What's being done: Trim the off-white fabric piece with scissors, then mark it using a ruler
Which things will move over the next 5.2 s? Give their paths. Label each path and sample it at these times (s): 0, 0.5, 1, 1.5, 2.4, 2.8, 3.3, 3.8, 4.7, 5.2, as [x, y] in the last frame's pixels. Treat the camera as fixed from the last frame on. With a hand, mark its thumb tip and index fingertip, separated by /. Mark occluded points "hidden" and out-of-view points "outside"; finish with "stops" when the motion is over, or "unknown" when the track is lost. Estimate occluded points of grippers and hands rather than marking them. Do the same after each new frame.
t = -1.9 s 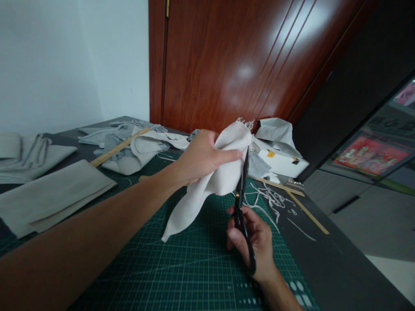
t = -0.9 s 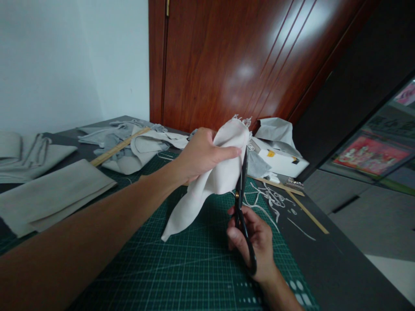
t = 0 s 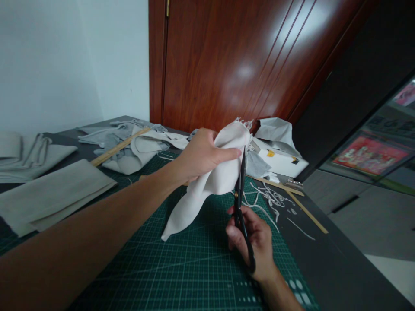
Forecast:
left hand: [244, 156]/[233, 157] [245, 155]/[233, 157] [244, 155]/[232, 156] [243, 155]/[232, 155] [244, 155]/[232, 156] [243, 155]/[231, 155] [245, 151]/[234, 152] [240, 147]/[235, 144] [239, 155]/[229, 151] [242, 159]/[233, 157]
right hand: [223, 227]/[227, 216] [221, 225]/[227, 215] [222, 225]/[227, 217] [222, 226]/[228, 216] [222, 225]/[227, 217] [221, 224]/[227, 216] [221, 224]/[227, 217] [221, 226]/[227, 218] [224, 240]/[226, 219] [226, 239]/[227, 217]

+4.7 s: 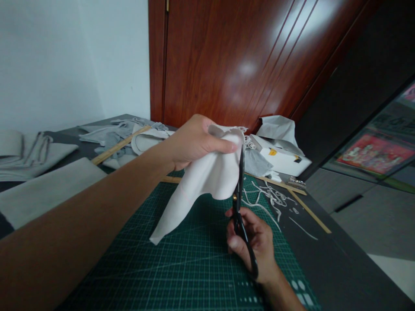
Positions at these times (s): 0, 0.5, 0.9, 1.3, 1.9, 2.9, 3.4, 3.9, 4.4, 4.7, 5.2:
left hand: [240, 152]/[229, 149] [243, 157]/[233, 155] stops
right hand: [225, 239]/[226, 218] [226, 238]/[227, 216] [225, 239]/[227, 215] [224, 236]/[227, 214] [225, 236]/[227, 216] [222, 229]/[227, 217] stops

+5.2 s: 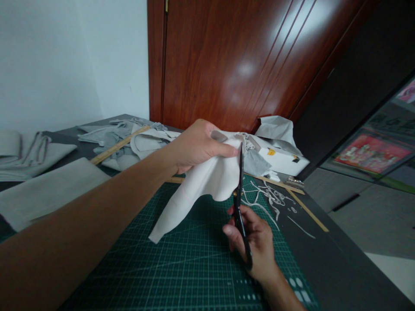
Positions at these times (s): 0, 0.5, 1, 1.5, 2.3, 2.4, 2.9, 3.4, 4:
off-white fabric piece: [202, 179] [199, 176] [193, 177] [193, 179] stops
left hand: [239, 157]/[232, 154] [235, 133]/[233, 143] [226, 152]/[225, 149] [228, 158]/[226, 154] stops
right hand: [219, 227]/[226, 218] [218, 231]/[225, 219] [215, 240]/[222, 223] [218, 242]/[223, 223] [218, 240]/[223, 220] [218, 240]/[223, 220] [217, 238]/[223, 221] [217, 234]/[223, 222] [217, 234]/[223, 222]

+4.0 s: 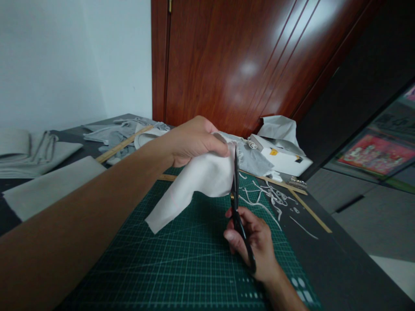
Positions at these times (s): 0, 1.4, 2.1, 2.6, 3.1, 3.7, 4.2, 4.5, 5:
black tailor's scissors: [235, 208] [237, 208] [236, 207] [235, 207] [235, 207] [234, 207] [232, 209] [232, 209] [237, 224]
left hand: [230, 160]/[227, 154] [233, 159]/[230, 154] [231, 158]/[229, 152] [230, 158]/[229, 152] [230, 158]/[228, 152] [233, 136]/[230, 137] [229, 144]/[227, 144] [226, 146]/[225, 147] [235, 158]/[233, 153]
right hand: [220, 232]/[226, 221] [222, 232]/[226, 222] [221, 231]/[226, 220] [219, 231]/[226, 220] [218, 233]/[226, 220] [217, 236]/[225, 219] [215, 244]/[224, 223] [216, 246]/[224, 224] [225, 262]/[228, 237]

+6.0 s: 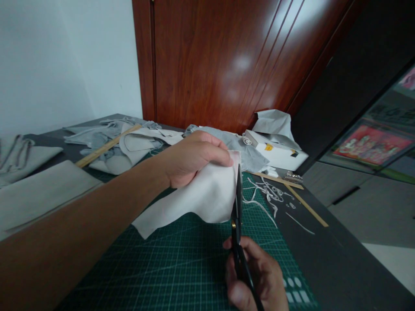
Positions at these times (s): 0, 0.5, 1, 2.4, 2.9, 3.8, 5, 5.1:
off-white fabric piece: [197, 198] [198, 201] [199, 201] [200, 203] stops
left hand: [236, 167]/[231, 164] [235, 171]/[233, 169] [235, 175]/[234, 173] [235, 177]/[235, 176] [236, 178]/[236, 178] stops
right hand: [230, 294]/[221, 249] [230, 287]/[222, 244] [231, 283]/[224, 238] [232, 285]/[223, 237] [233, 281]/[225, 237] [236, 279]/[225, 238] [234, 284]/[225, 238] [234, 283]/[225, 238]

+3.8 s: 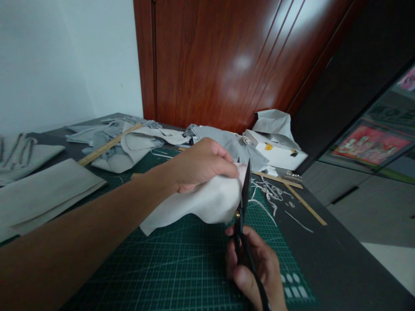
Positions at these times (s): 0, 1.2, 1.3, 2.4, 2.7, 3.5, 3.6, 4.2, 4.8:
right hand: [236, 272]/[225, 235] [234, 276]/[226, 234] [235, 276]/[225, 234] [232, 267]/[227, 239] [232, 267]/[227, 239] [228, 268]/[227, 242] [229, 266]/[227, 242] [229, 262]/[226, 243] [225, 268]/[226, 244]

